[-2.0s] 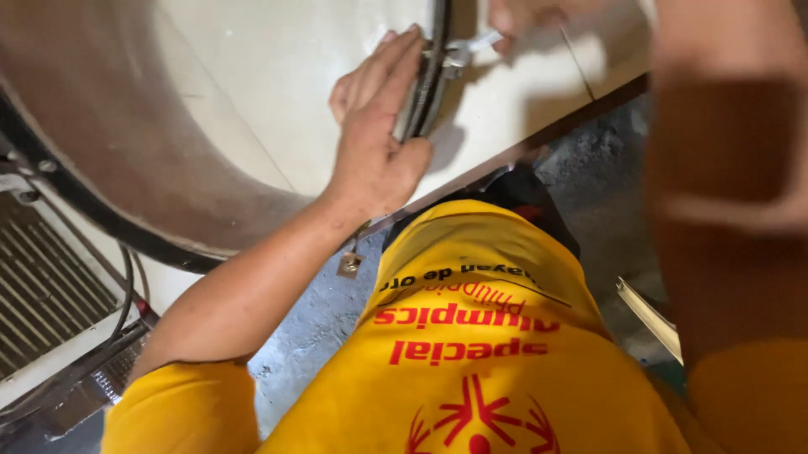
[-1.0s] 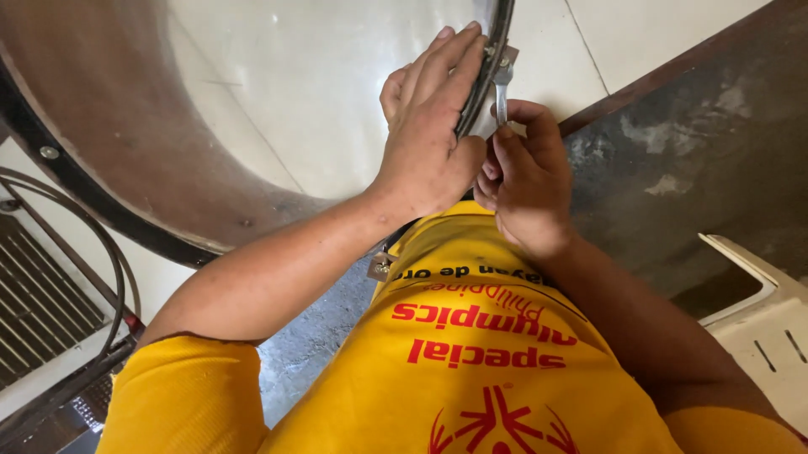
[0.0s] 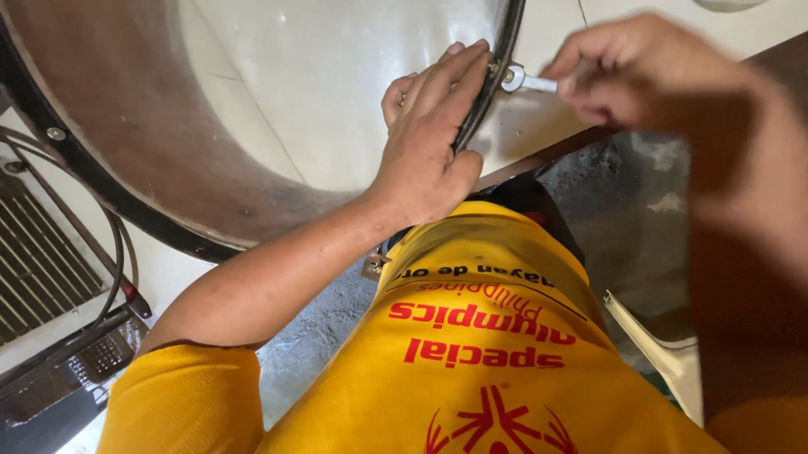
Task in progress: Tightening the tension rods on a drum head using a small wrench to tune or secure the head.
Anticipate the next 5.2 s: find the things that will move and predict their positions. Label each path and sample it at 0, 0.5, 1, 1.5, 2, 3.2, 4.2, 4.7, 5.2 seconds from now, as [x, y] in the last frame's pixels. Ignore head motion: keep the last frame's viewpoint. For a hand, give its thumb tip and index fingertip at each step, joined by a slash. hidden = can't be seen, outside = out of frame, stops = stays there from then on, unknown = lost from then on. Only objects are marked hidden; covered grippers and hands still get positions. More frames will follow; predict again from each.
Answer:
small silver combination wrench: [539, 84] [517, 49] [529, 126] [505, 123] [533, 107] hidden [508, 126] [507, 118] [537, 100]
right hand: [560, 94]/[553, 105] [663, 13]/[641, 20] [533, 151]/[531, 139] [506, 150]/[500, 140] [555, 124]/[547, 125] unknown

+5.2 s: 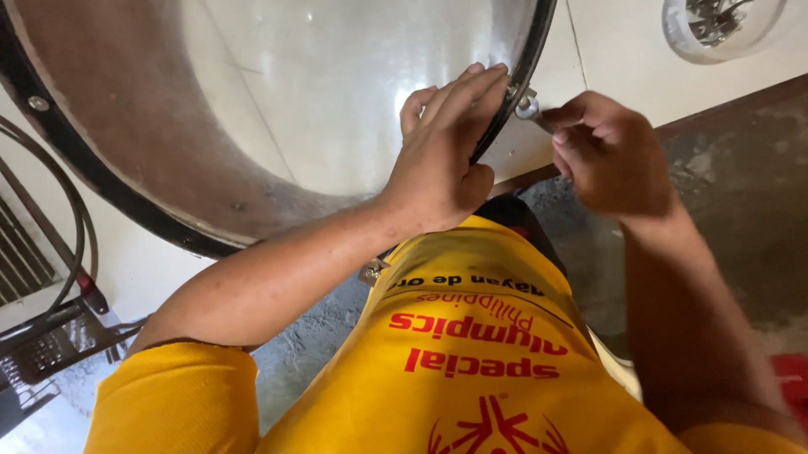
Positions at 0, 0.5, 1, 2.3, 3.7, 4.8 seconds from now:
small silver combination wrench: [543, 122] [545, 115] [548, 116] [540, 135] hidden [520, 123]
right hand: [559, 123]/[547, 136] [557, 120]/[549, 127] [574, 112]/[571, 133] [560, 170]/[549, 148] unknown

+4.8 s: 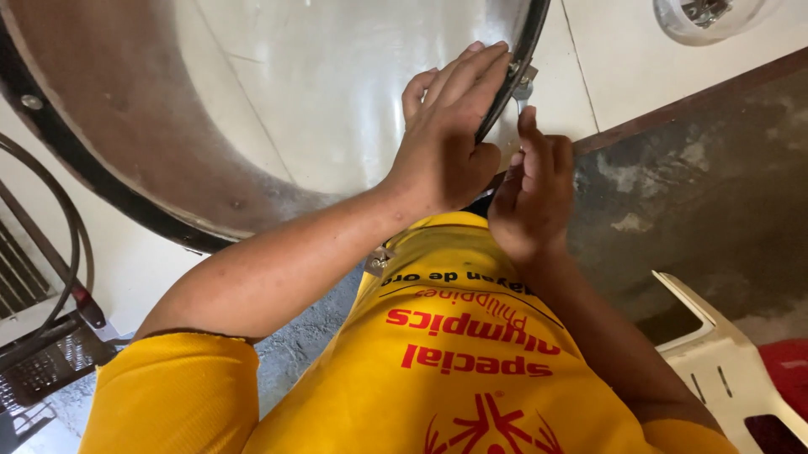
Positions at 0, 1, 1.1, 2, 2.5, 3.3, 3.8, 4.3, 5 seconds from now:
small silver combination wrench: [521, 107] [536, 64] [541, 62] [521, 118] [512, 119] [532, 116] [520, 116] [534, 108] [539, 70]
left hand: [473, 151]/[507, 57] [492, 143]/[504, 52] [480, 145]/[501, 51] [473, 156]/[508, 62] [482, 146]/[504, 59] [470, 156]/[501, 57] stops
right hand: [528, 157]/[530, 114] [558, 71]/[547, 49] [563, 59]/[551, 46] [525, 160]/[533, 111] [507, 136]/[512, 131] [535, 131]/[533, 125] [517, 131]/[527, 130] [537, 115]/[538, 120] [579, 60]/[535, 57]

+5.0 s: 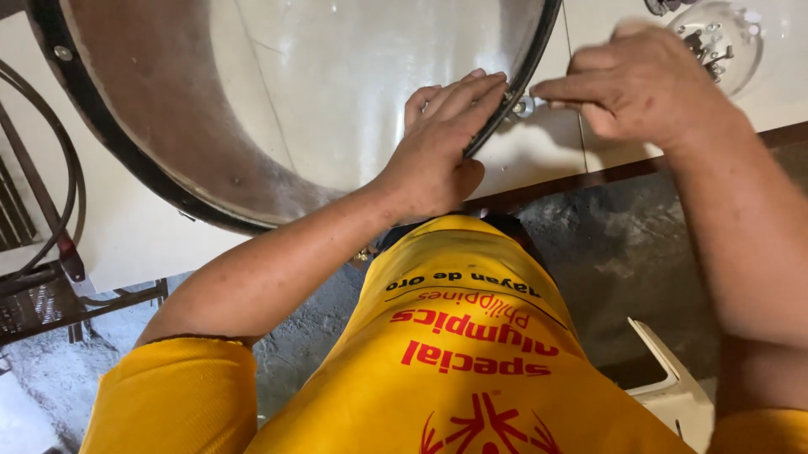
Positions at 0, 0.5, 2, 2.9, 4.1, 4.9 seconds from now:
small silver combination wrench: [540, 102] [658, 155] [528, 140] [521, 137] [522, 130] [538, 119]
right hand: [576, 99]/[538, 90] [645, 121]/[625, 120] [531, 168]/[511, 152] [524, 187]/[523, 146] [526, 183]/[526, 140] [560, 143]/[558, 151]

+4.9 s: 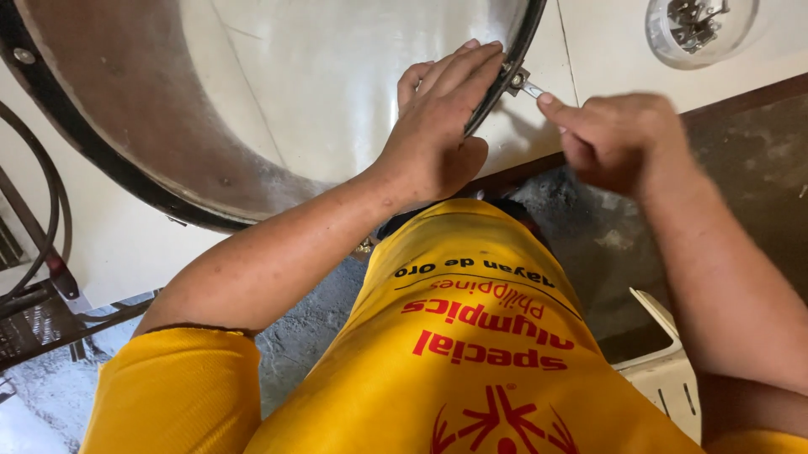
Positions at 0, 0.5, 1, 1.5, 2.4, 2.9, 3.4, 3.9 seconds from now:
small silver combination wrench: [535, 92] [584, 80] [567, 132] [530, 119] [515, 114] [504, 111] [521, 105] [535, 73]
left hand: [461, 150]/[504, 56] [465, 149]/[502, 54] [456, 148]/[503, 59] [467, 146]/[502, 55] [463, 147]/[502, 57] [469, 132]/[502, 58] [465, 146]/[498, 58] [457, 150]/[501, 55]
right hand: [559, 115]/[558, 124] [600, 121]/[587, 113] [559, 144]/[536, 155] [544, 132]/[533, 173] [517, 131]/[497, 154] [497, 122]/[480, 143] [522, 117]/[508, 149] [595, 87]/[561, 81]

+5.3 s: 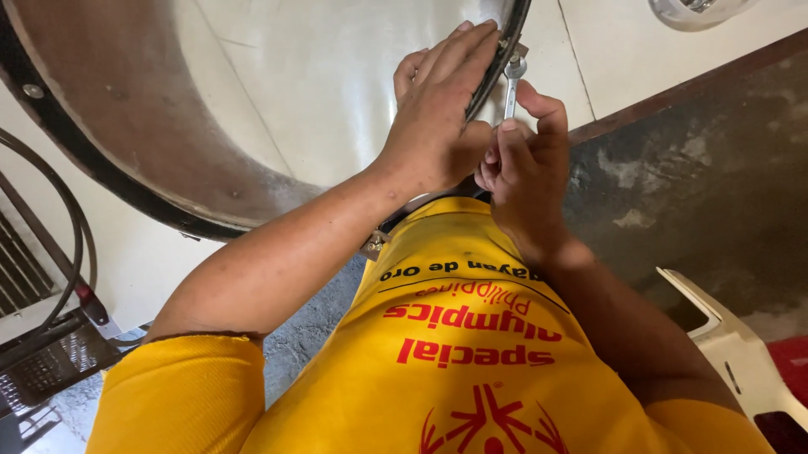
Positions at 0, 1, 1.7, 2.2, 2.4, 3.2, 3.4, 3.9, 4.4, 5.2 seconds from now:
small silver combination wrench: [510, 97] [528, 85] [582, 40] [500, 152] [496, 174] [484, 163] [484, 161] [481, 153] [503, 129] [501, 163]
left hand: [469, 134]/[500, 37] [465, 135]/[495, 32] [436, 155]/[467, 90] [423, 188]/[446, 148] [414, 201]/[435, 165] [429, 180]/[452, 113] [429, 185]/[453, 112] [448, 167]/[450, 117] [419, 185]/[452, 116] [436, 183]/[456, 115]
right hand: [507, 126]/[512, 103] [535, 102]/[528, 91] [603, 49]/[576, 31] [519, 172]/[505, 135] [512, 193]/[500, 156] [492, 182]/[493, 154] [492, 177]/[493, 154] [484, 173]/[487, 165] [517, 136]/[501, 129] [509, 178]/[503, 155]

